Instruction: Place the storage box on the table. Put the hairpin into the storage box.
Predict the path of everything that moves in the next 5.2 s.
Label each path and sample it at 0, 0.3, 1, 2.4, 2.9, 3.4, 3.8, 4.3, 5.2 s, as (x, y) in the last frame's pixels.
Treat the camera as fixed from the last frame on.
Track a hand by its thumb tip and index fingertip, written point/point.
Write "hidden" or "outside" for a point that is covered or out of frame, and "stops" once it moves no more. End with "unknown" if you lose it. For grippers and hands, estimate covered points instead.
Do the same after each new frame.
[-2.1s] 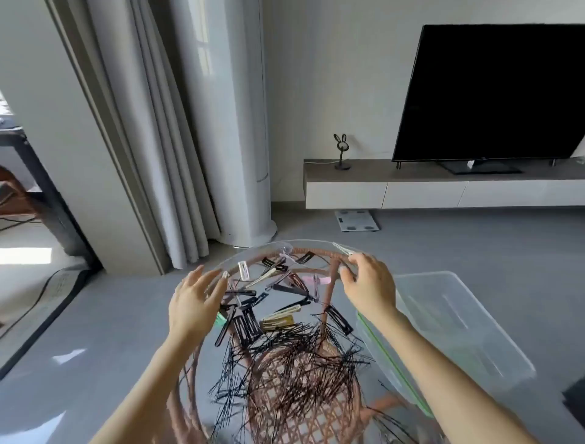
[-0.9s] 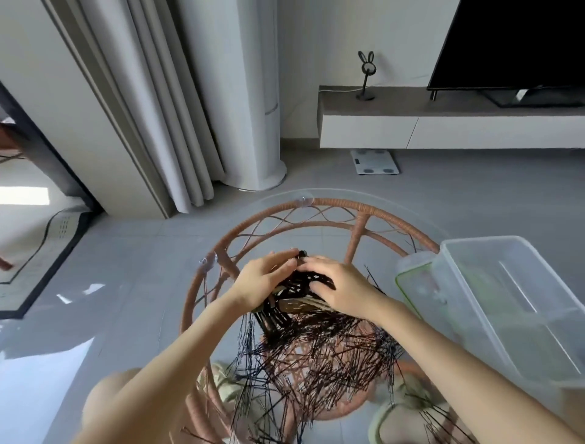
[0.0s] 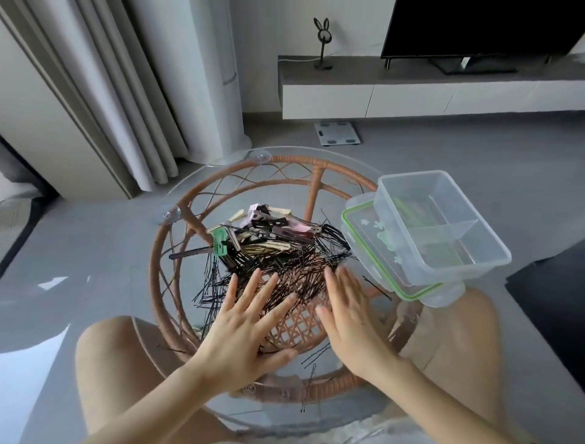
clear plastic storage box: (439, 227) (439, 227) (439, 227) (439, 227) (439, 227) (397, 206) (397, 211) stops
pile of thin black hairpins: (265, 279) (275, 270) (260, 266) (246, 282) (269, 274) stops
bunch of black and green hair clips: hidden hidden hidden hidden hidden hidden (232, 222) (235, 214) (377, 180)
bunch of dark snap hair clips: hidden hidden hidden hidden hidden hidden (260, 213) (258, 205) (428, 206)
left hand: (296, 346)/(294, 291) (298, 296)/(289, 258) (307, 280)/(315, 260) (309, 360)/(306, 317) (249, 269)/(232, 241) (249, 247)/(225, 225) (247, 227)/(223, 205) (237, 218)/(238, 212) (366, 169)/(370, 168)
right hand: (320, 302)/(330, 260) (323, 280)/(325, 255) (353, 323)/(351, 289) (303, 234)/(291, 228) (378, 243)/(394, 221) (382, 254)/(383, 243) (245, 229)/(265, 186) (254, 210)/(251, 200) (433, 188)/(436, 181)

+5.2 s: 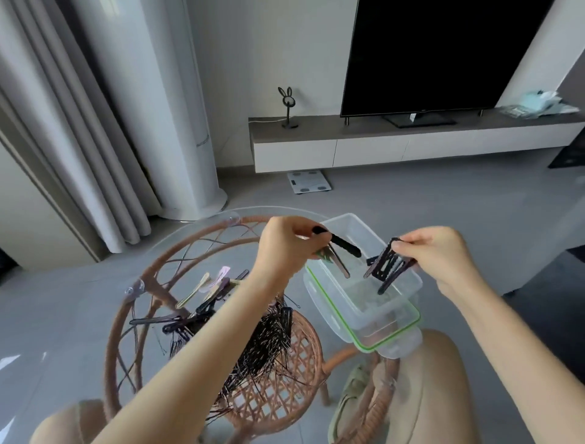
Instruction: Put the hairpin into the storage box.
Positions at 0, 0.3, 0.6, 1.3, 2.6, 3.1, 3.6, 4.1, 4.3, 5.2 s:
bunch of black and green hair clips: (335, 249) (345, 237) (336, 256) (338, 261) hidden hidden hidden hidden hidden hidden
bunch of dark snap hair clips: (388, 264) (378, 254) (349, 249) (338, 252) hidden hidden hidden hidden hidden hidden
bunch of cream and pink hair clips: (215, 282) (215, 282) (215, 282) (215, 282) (309, 226) (337, 252) (344, 251) stops
long black hair clips: hidden hidden hidden (193, 319) (216, 302) (214, 294) (290, 220) (337, 251) stops
left hand: (325, 237)/(328, 236) (333, 224)/(337, 228) (337, 240)/(337, 232) (201, 310)/(181, 291) (212, 298)/(206, 291) (215, 296)/(206, 301) (293, 209)/(291, 206) (258, 241)/(263, 232) (182, 309)/(187, 297) (201, 332)/(196, 320)
right hand: (391, 246)/(393, 239) (384, 239)/(386, 236) (355, 234)/(355, 240) (239, 281)/(233, 258) (304, 227)/(302, 222) (335, 260)/(328, 248) (360, 232)/(355, 229) (317, 276)/(316, 276) (304, 304)/(298, 285) (258, 292)/(264, 298)

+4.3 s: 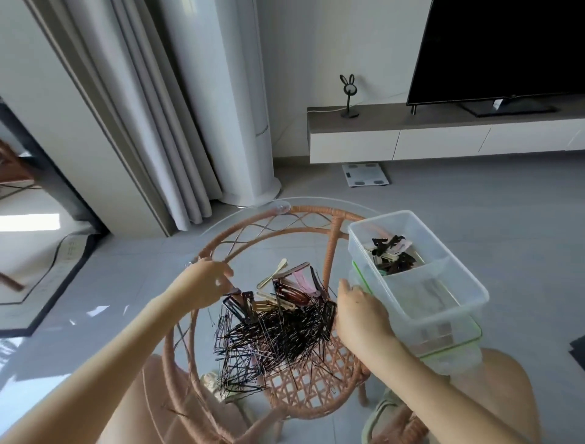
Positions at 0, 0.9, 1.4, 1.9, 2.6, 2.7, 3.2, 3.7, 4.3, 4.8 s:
black rectangular hair clips: (239, 306) (239, 306) (230, 279) (242, 244) (344, 217) (363, 233) (375, 247) (375, 247) (375, 247) hidden
bunch of pink and white hair clips: (302, 280) (297, 278) (317, 272) (302, 277) (401, 220) (410, 237) (402, 240) (395, 244) (395, 244) hidden
black and cream hair clip bunch: hidden hidden hidden hidden hidden hidden (271, 275) (270, 277) (266, 276) (284, 225)
bunch of brown hair clips: hidden hidden hidden hidden hidden hidden (291, 292) (285, 283) (285, 281) (351, 252)
left hand: (229, 288)/(234, 277) (244, 312)/(241, 300) (232, 281)/(231, 275) (238, 247)/(239, 252) (341, 220)/(347, 226) (367, 216)/(373, 218) (296, 224)/(304, 223) (291, 299)/(259, 277) (273, 285)/(260, 288) (295, 228)/(289, 237)
right hand: (345, 300)/(340, 280) (299, 282)/(305, 288) (306, 262)/(315, 270) (308, 277)/(310, 279) (394, 220)/(406, 220) (398, 228)/(411, 231) (387, 218)/(385, 225) (284, 282)/(281, 257) (284, 293)/(287, 258) (343, 243)/(342, 216)

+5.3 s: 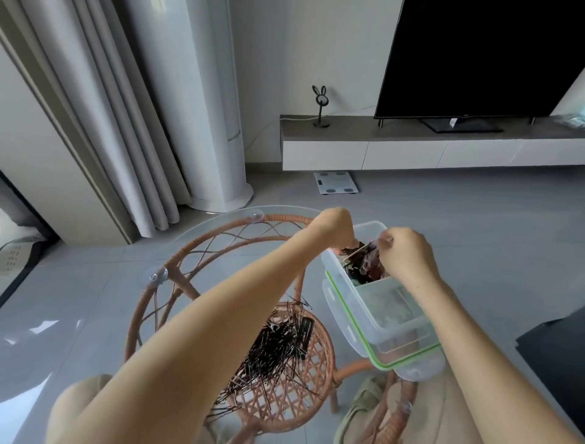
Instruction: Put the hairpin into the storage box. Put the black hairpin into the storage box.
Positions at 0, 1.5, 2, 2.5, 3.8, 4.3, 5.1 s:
pile of thin black hairpins: (270, 350) (270, 350) (270, 350) (270, 350) (270, 350) (255, 353) (253, 353)
bunch of brown hair clips: (374, 259) (364, 271) hidden hidden hidden hidden hidden
dark rectangular snap hair clip: hidden (227, 289) (337, 240) (349, 263) hidden hidden hidden
cream and yellow hair clip bunch: hidden (261, 270) (376, 224) (361, 262) stops
black snap hair clip: (304, 334) (304, 334) (304, 334) (304, 334) (354, 247) (350, 254) hidden
left hand: (356, 239)/(347, 245) (233, 267)/(238, 270) (332, 227)/(337, 231) (283, 255)/(290, 255) (259, 308)/(263, 301) (276, 420)/(245, 331) (235, 324)/(218, 300)
right hand: (383, 241)/(383, 245) (261, 283)/(267, 278) (369, 228)/(375, 237) (321, 313)/(303, 301) (364, 251)/(363, 254) (289, 314)/(297, 287) (284, 356)/(299, 329)

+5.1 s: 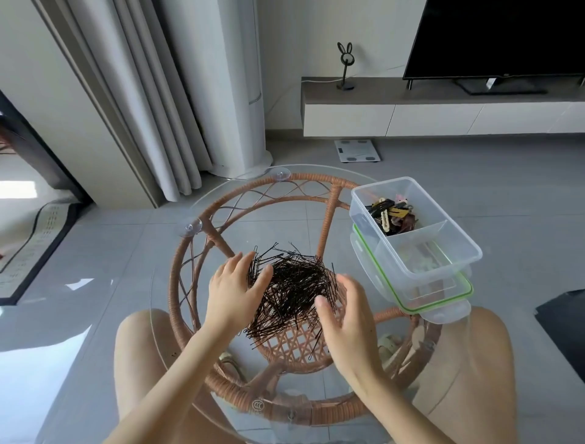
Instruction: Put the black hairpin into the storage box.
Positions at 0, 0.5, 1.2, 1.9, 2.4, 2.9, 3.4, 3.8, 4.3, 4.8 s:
pile of thin black hairpins: (288, 291) (288, 284) (286, 286) (286, 286) (286, 286) (286, 286) (286, 286) (286, 286) (292, 283) (291, 278)
small bunch of black hairpins: hidden (316, 277) (326, 269) (427, 227) (416, 259) (421, 259) stops
small bunch of black hairpins: hidden (268, 281) (256, 272) (265, 244) (291, 237) (392, 209) (417, 257) stops
left hand: (272, 264)/(252, 247) (283, 296)/(261, 265) (250, 276)/(254, 274) (264, 253)/(266, 250) (288, 249)/(288, 245) (383, 220)/(384, 217) (434, 239)/(412, 244) (354, 245)/(343, 231) (278, 333)/(265, 292) (298, 344)/(268, 267)
right hand: (318, 294)/(331, 273) (302, 303)/(315, 268) (339, 265)/(336, 260) (441, 226)/(440, 220) (413, 260)/(413, 257) (464, 227)/(446, 226) (475, 236)/(461, 238) (384, 328)/(380, 281) (296, 335)/(314, 277) (310, 308)/(306, 236)

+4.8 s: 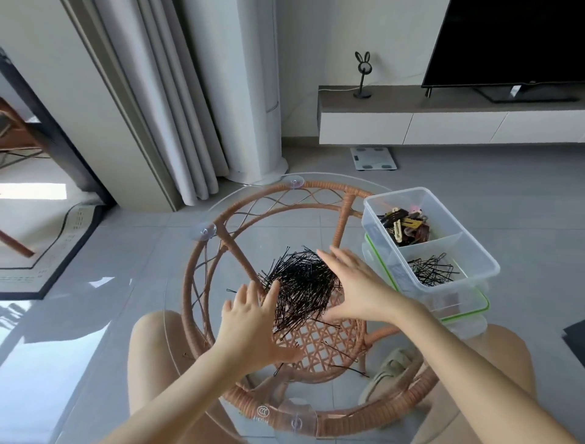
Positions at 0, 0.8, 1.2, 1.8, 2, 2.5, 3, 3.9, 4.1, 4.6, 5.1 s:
pile of thin black hairpins: (299, 286) (294, 283) (300, 283) (300, 283) (300, 283) (300, 283) (300, 283) (300, 283) (300, 283) (297, 298) (290, 295)
small bunch of black hairpins: hidden (318, 272) (329, 234) (431, 261) (430, 273) (435, 270) stops
small bunch of black hairpins: hidden (270, 292) (261, 276) (307, 250) (373, 233) (460, 259) (435, 269) stops
left hand: (304, 353)/(277, 274) (267, 294)/(263, 296) (260, 278)/(256, 281) (303, 261)/(301, 257) (361, 242)/(361, 239) (433, 252)/(431, 258) (399, 212)/(403, 219) (362, 273)/(362, 254) (364, 278)/(368, 261) (307, 273)/(317, 264) (300, 245)/(309, 242)
right hand: (317, 317)/(315, 245) (322, 269)/(314, 259) (343, 237)/(336, 224) (439, 261)/(429, 252) (436, 269)/(419, 261) (501, 249)/(478, 246) (456, 260)/(437, 250) (379, 299)/(367, 277) (379, 300)/(368, 277) (335, 333)/(342, 306) (292, 323)/(322, 259)

